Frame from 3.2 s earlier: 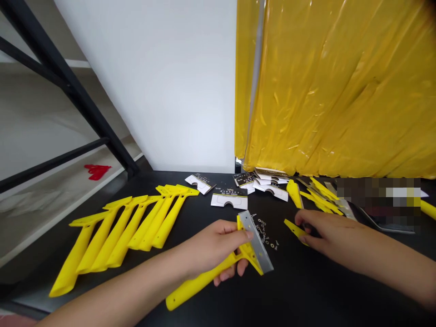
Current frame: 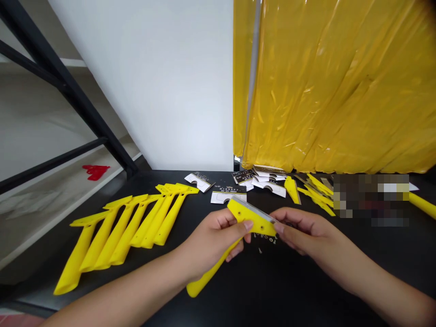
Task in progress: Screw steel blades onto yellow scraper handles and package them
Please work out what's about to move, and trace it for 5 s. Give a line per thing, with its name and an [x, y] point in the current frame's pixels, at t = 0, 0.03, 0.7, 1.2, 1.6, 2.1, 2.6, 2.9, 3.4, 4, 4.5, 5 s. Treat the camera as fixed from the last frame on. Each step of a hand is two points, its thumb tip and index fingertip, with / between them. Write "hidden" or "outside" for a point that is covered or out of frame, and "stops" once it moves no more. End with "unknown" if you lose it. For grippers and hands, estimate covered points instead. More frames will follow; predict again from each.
yellow scraper handle with steel blade: [226, 247] [226, 247] [223, 243] [230, 253] [228, 248] [228, 248] [225, 249] [221, 240] stops
yellow blade clamp plate: [252, 220] [252, 218] [248, 214] [257, 224] [253, 219] [252, 219] [248, 217] [240, 209] [240, 208] stops
small red and black screwdriver: hidden hidden [283, 240] hidden hidden hidden hidden [291, 213] [307, 217] [293, 220] stops
left hand: [256, 222]/[247, 234] [255, 220]/[246, 232] [252, 217]/[241, 226] [257, 225]/[250, 235] [253, 220]/[247, 230] [255, 221]/[246, 232] [255, 219]/[243, 239] [248, 211]/[237, 230] [247, 211]/[237, 227] [246, 211]/[234, 226] stops
right hand: [271, 223]/[268, 229] [272, 222]/[269, 225] [277, 238]/[274, 242] [272, 230]/[273, 237] [278, 224]/[278, 237] [279, 229]/[272, 237] [280, 229]/[274, 234] [284, 214]/[270, 213] [292, 217]/[285, 213] [279, 222]/[280, 228] [282, 224]/[283, 231] [283, 224]/[283, 229]

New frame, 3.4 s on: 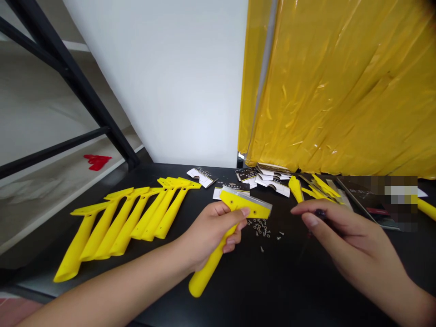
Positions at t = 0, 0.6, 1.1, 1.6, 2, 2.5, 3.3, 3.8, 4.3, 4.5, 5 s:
yellow scraper handle with steel blade: [225, 237] [224, 236] [223, 235] [223, 236] [224, 236] [223, 239] [226, 255] [226, 255] [224, 252] stops
yellow blade clamp plate: [245, 205] [242, 204] [242, 203] [242, 204] [242, 203] [244, 207] [255, 225] [255, 226] [249, 218] stops
small red and black screwdriver: [316, 218] [300, 220] [302, 222] [302, 222] [302, 223] [299, 225] [304, 240] [300, 244] [288, 236] [288, 234] [289, 232]
left hand: [253, 209]/[242, 224] [252, 209]/[239, 223] [249, 205]/[237, 226] [249, 207]/[238, 226] [250, 206]/[237, 225] [251, 214]/[239, 225] [261, 234]/[249, 240] [263, 234]/[249, 241] [256, 226]/[244, 233] stops
right hand: [300, 217]/[291, 213] [286, 221]/[286, 228] [288, 224]/[289, 231] [289, 224]/[290, 229] [289, 224]/[289, 232] [287, 228]/[286, 233] [315, 251]/[307, 250] [311, 258]/[301, 256] [292, 244]/[287, 240] [295, 242]/[286, 236] [290, 236]/[292, 234]

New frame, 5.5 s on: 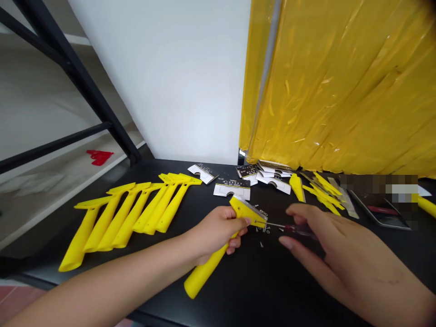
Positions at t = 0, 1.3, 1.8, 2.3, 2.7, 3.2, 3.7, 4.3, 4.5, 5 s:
yellow scraper handle with steel blade: [224, 245] [224, 246] [225, 246] [224, 245] [224, 244] [225, 236] [228, 237] [239, 253] [244, 262] [251, 256]
yellow blade clamp plate: [248, 213] [249, 214] [249, 215] [249, 214] [248, 213] [247, 205] [255, 213] [270, 237] [279, 251] [281, 245]
left hand: [254, 220]/[244, 226] [255, 222]/[245, 229] [255, 224]/[245, 230] [255, 223]/[245, 228] [256, 219]/[245, 227] [243, 205]/[245, 209] [251, 211]/[252, 219] [267, 233]/[269, 249] [275, 250]/[280, 265] [274, 243]/[275, 253]
right hand: [291, 236]/[292, 229] [289, 235]/[299, 242] [290, 237]/[295, 239] [290, 236]/[296, 243] [297, 229]/[292, 222] [283, 219]/[268, 216] [279, 224]/[266, 218] [283, 218]/[283, 220] [277, 227]/[277, 232] [285, 231]/[268, 230]

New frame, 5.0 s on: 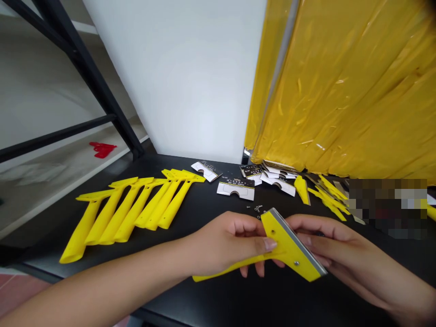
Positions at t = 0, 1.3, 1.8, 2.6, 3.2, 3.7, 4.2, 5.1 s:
yellow scraper handle with steel blade: [258, 257] [235, 216] [235, 218] [234, 219] [234, 231] [238, 249] [239, 255] [236, 257]
yellow blade clamp plate: [290, 248] [257, 194] [257, 196] [256, 196] [260, 211] [270, 238] [274, 247] [270, 244]
small red and black screwdriver: hidden [302, 237] [290, 234] [293, 235] [296, 240] [314, 235] [310, 236] [301, 233]
left hand: [283, 246]/[282, 255] [248, 190]/[242, 198] [249, 192]/[245, 201] [250, 193]/[245, 200] [254, 206]/[246, 211] [261, 224]/[259, 229] [265, 232]/[264, 237] [265, 230]/[260, 237]
right hand: [294, 234]/[276, 231] [300, 239]/[292, 237] [293, 235]/[286, 233] [296, 235]/[290, 232] [300, 240]/[295, 238] [325, 244]/[320, 233] [318, 244]/[312, 235] [306, 242]/[303, 236]

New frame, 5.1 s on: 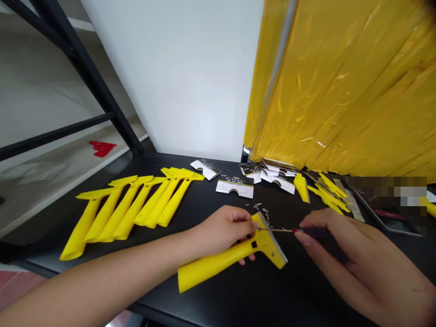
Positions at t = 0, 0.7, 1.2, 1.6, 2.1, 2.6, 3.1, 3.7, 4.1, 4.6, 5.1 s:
yellow scraper handle with steel blade: [234, 254] [233, 255] [234, 251] [233, 252] [233, 252] [233, 251] [233, 251] [232, 250] [227, 237] [222, 243] [220, 232]
yellow blade clamp plate: [268, 242] [267, 240] [266, 237] [266, 237] [266, 237] [266, 236] [266, 237] [264, 234] [255, 208] [250, 199] [248, 190]
small red and black screwdriver: [298, 231] [299, 228] [298, 224] [295, 229] [297, 233] [296, 232] [298, 231] [296, 230] [296, 216] [290, 219] [285, 216]
left hand: [263, 227]/[258, 235] [262, 226]/[258, 233] [262, 224]/[255, 230] [261, 223]/[255, 230] [259, 223]/[255, 231] [259, 223]/[255, 230] [260, 223]/[256, 229] [260, 222]/[255, 228] [259, 214]/[249, 213] [252, 207]/[253, 206] [246, 199]/[246, 196]
right hand: [303, 239]/[301, 234] [304, 237]/[298, 227] [308, 233]/[295, 221] [299, 238]/[297, 230] [299, 240]/[297, 233] [299, 243]/[296, 237] [301, 240]/[298, 228] [300, 239]/[295, 224] [303, 228]/[294, 216] [294, 215]/[293, 236] [293, 213]/[279, 222]

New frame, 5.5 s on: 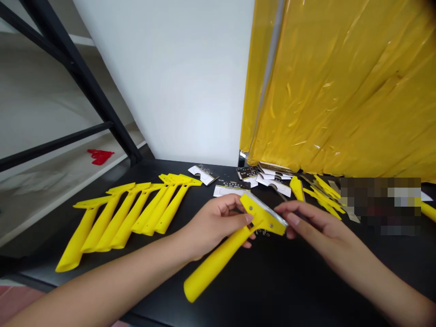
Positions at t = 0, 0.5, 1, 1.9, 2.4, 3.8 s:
yellow scraper handle with steel blade: [236, 240] [257, 214] [274, 175] [281, 187] [287, 190] [277, 190]
yellow blade clamp plate: [263, 215] [289, 197] [303, 184] [308, 185] [312, 184] [300, 183]
black and white cardboard sleeve: [232, 187] [233, 191] [234, 195] [242, 194] [256, 205] [248, 215]
left hand: [259, 218]/[251, 216] [230, 196]/[227, 176] [224, 199]/[224, 174] [230, 196]/[234, 165] [238, 207]/[249, 178] [246, 209]/[248, 212]
right hand: [283, 217]/[276, 217] [303, 200]/[301, 211] [311, 192]/[307, 195] [317, 187]/[318, 195] [321, 185]/[325, 192] [314, 189]/[309, 189]

